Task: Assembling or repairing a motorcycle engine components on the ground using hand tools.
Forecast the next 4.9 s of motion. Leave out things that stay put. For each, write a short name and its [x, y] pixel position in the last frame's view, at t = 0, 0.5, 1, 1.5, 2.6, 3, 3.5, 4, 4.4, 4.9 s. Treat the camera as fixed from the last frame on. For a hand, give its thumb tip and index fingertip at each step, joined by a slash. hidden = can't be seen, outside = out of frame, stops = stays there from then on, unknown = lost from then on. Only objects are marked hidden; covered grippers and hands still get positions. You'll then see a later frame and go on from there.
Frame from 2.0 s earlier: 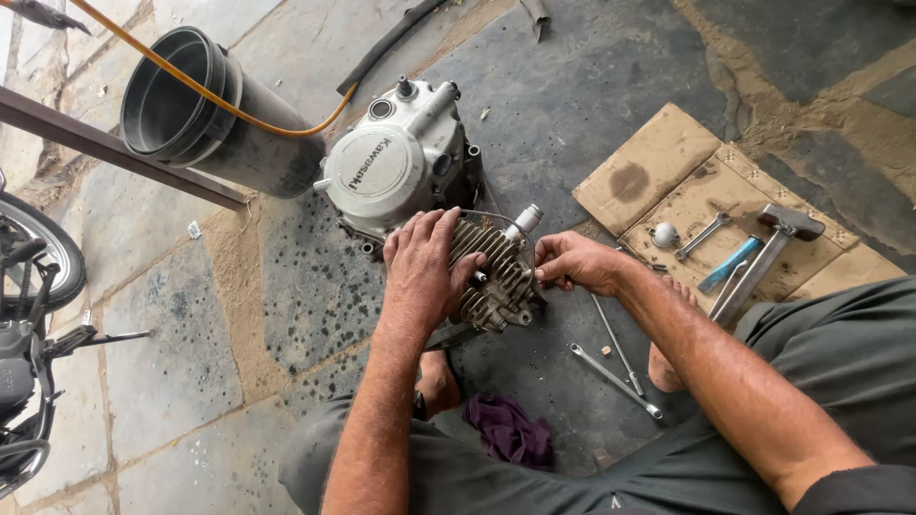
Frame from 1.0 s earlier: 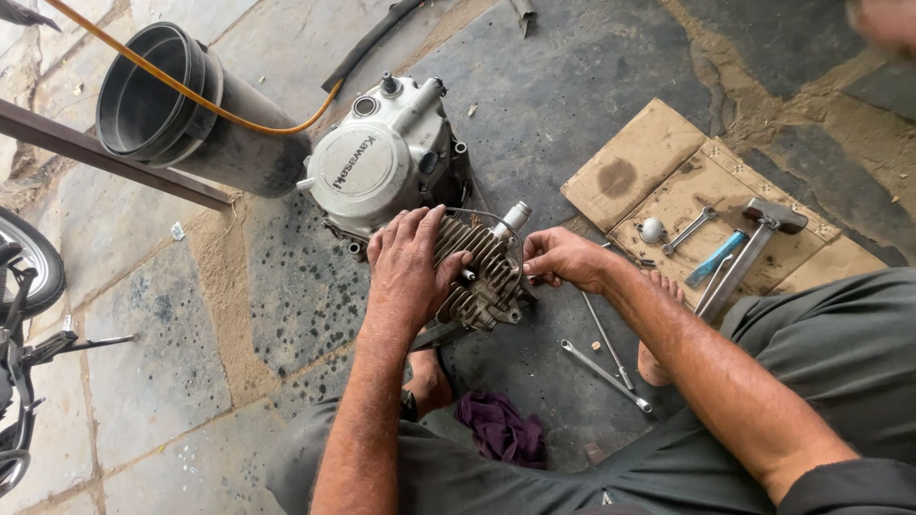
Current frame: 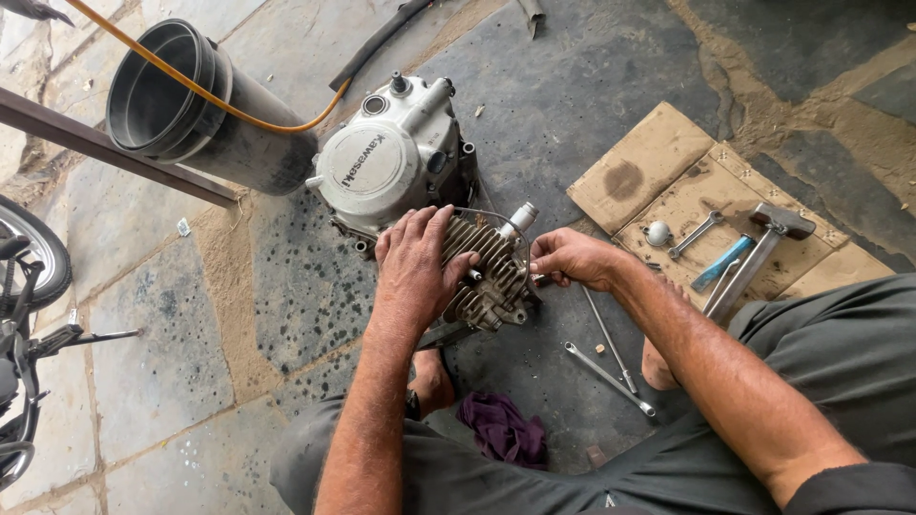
right hand: [527, 266]/[535, 267] [528, 257]/[534, 275] [532, 249]/[536, 271] [530, 267]/[531, 266] [527, 259]/[534, 276] [543, 230]/[539, 265] [533, 240]/[543, 278] [530, 266]/[536, 272] [529, 250]/[531, 267] [530, 270]/[537, 275]

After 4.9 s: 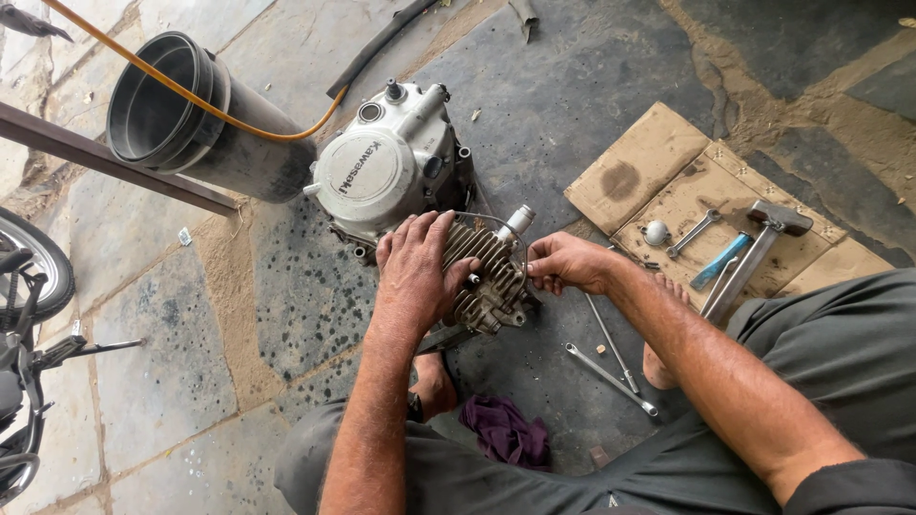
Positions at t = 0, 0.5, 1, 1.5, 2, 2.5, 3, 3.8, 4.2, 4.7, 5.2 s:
small domed metal valve cover: hidden hidden hidden hidden hidden hidden [529, 274] [541, 271] [583, 255] [626, 239] [667, 227]
left hand: [477, 265]/[446, 212] [478, 267]/[447, 214] [478, 268]/[448, 216] [481, 271]/[450, 219] [479, 273]/[450, 221] [480, 276]/[451, 226] [480, 278]/[452, 227] [480, 279]/[455, 229] [482, 281]/[456, 230] [482, 287]/[459, 237] [503, 312]/[481, 249]
right hand: [526, 270]/[534, 274] [528, 249]/[536, 271] [526, 271]/[529, 267] [521, 258]/[534, 282] [526, 275]/[527, 268] [523, 255]/[535, 283] [525, 272]/[527, 267] [543, 267]/[538, 264] [595, 248]/[592, 245] [647, 240]/[647, 236] [682, 228]/[681, 228]

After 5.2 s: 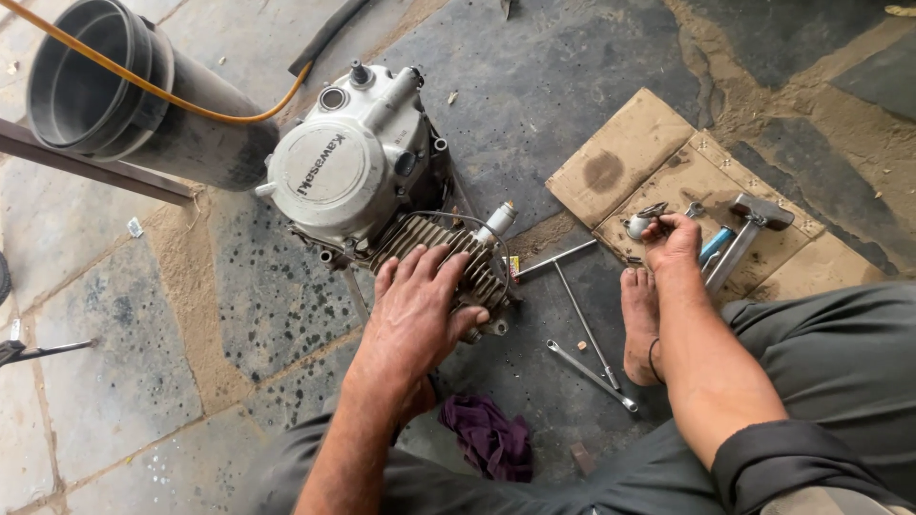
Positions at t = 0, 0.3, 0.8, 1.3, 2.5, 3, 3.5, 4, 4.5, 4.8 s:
small domed metal valve cover: [651, 213] [640, 211] [627, 205] [615, 199] [612, 202] [610, 202] [605, 199] [611, 204] [610, 199] [612, 196]
left hand: [485, 318]/[460, 251] [495, 330]/[477, 259] [496, 324]/[478, 254] [490, 322]/[473, 251] [493, 317]/[475, 245] [493, 324]/[474, 251] stops
right hand: [666, 214]/[665, 215] [652, 207]/[652, 209] [602, 187]/[611, 187] [623, 182]/[629, 185] [629, 206]/[628, 201] [616, 208]/[629, 196] [604, 206]/[606, 196] [616, 197]/[618, 193] [613, 198]/[614, 195] [610, 204]/[607, 200]

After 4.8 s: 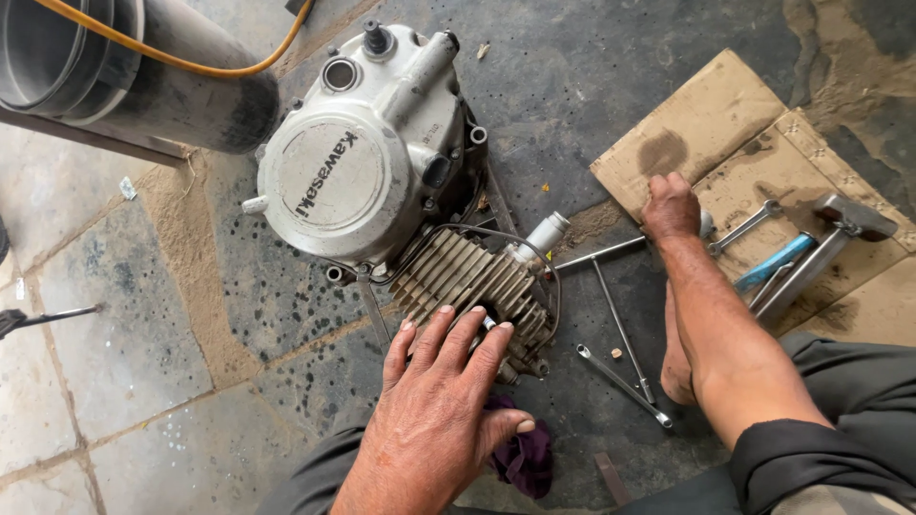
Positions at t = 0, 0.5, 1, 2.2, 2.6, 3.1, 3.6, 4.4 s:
left hand: [529, 427]/[501, 326] [531, 432]/[497, 322] [533, 437]/[503, 325] [541, 429]/[514, 320] stops
right hand: [655, 193]/[652, 188] [708, 209]/[713, 204] [684, 248]/[687, 237] [717, 234]/[721, 234] [716, 237]/[719, 231] [706, 237]/[713, 226] [722, 222]/[725, 212] [728, 238]/[743, 211]

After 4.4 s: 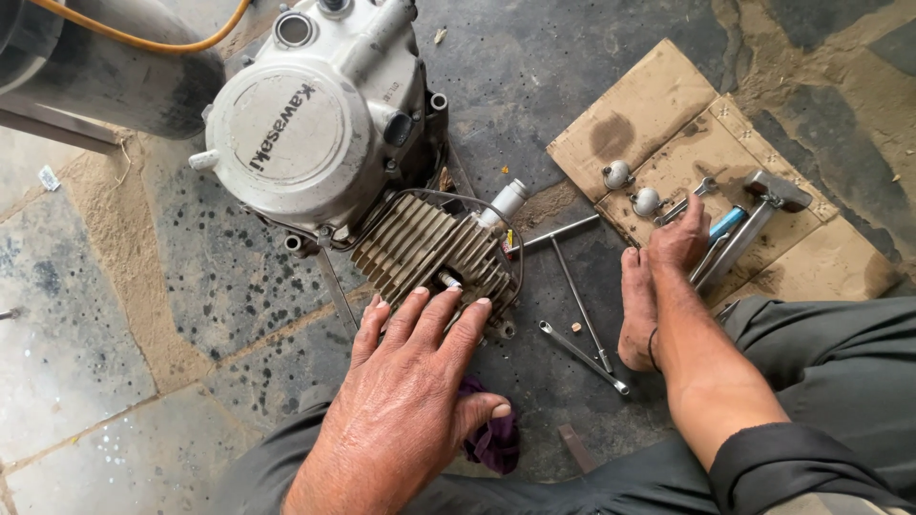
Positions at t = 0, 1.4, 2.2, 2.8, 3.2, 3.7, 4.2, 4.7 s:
T-handle socket wrench: [571, 280] [571, 280] [571, 280] [571, 280] [571, 280] [594, 302] [619, 301] [634, 300]
left hand: [505, 407]/[477, 301] [499, 418]/[469, 308] [502, 418]/[477, 313] [501, 420]/[475, 312] [476, 414]/[446, 303] [463, 397]/[425, 305] [461, 402]/[427, 321] [467, 406]/[436, 325]
right hand: [673, 226]/[686, 200] [650, 205]/[653, 206] [639, 207]/[642, 190] [646, 215]/[645, 199] [575, 280]/[588, 269] [594, 294]/[595, 287] stops

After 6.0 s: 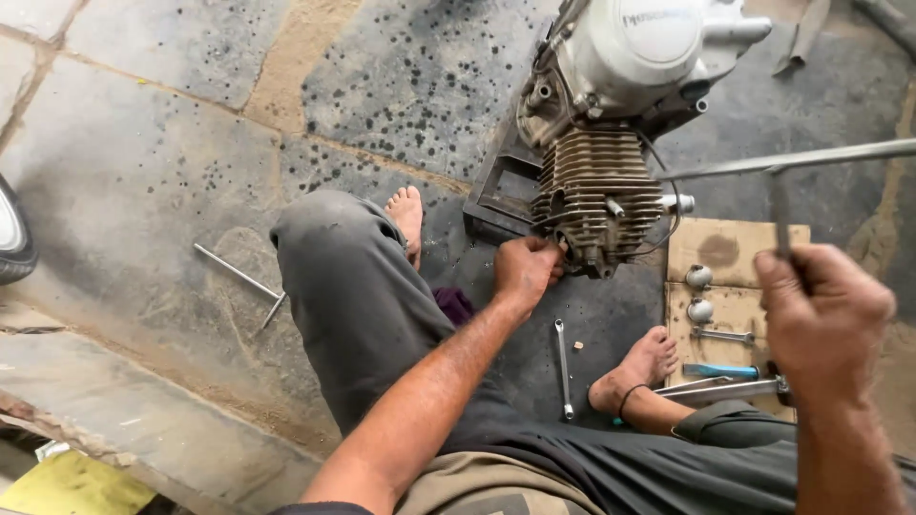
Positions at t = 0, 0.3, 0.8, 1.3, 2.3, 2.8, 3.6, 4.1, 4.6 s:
T-handle socket wrench: [780, 215] [655, 234] [521, 238] [513, 233] [514, 232] [518, 229] stops
left hand: [557, 239]/[560, 251] [542, 236]/[546, 245] [537, 240]/[544, 236] stops
right hand: [773, 250]/[771, 259] [680, 260]/[691, 247] [600, 271]/[576, 234] [602, 266]/[570, 231] stops

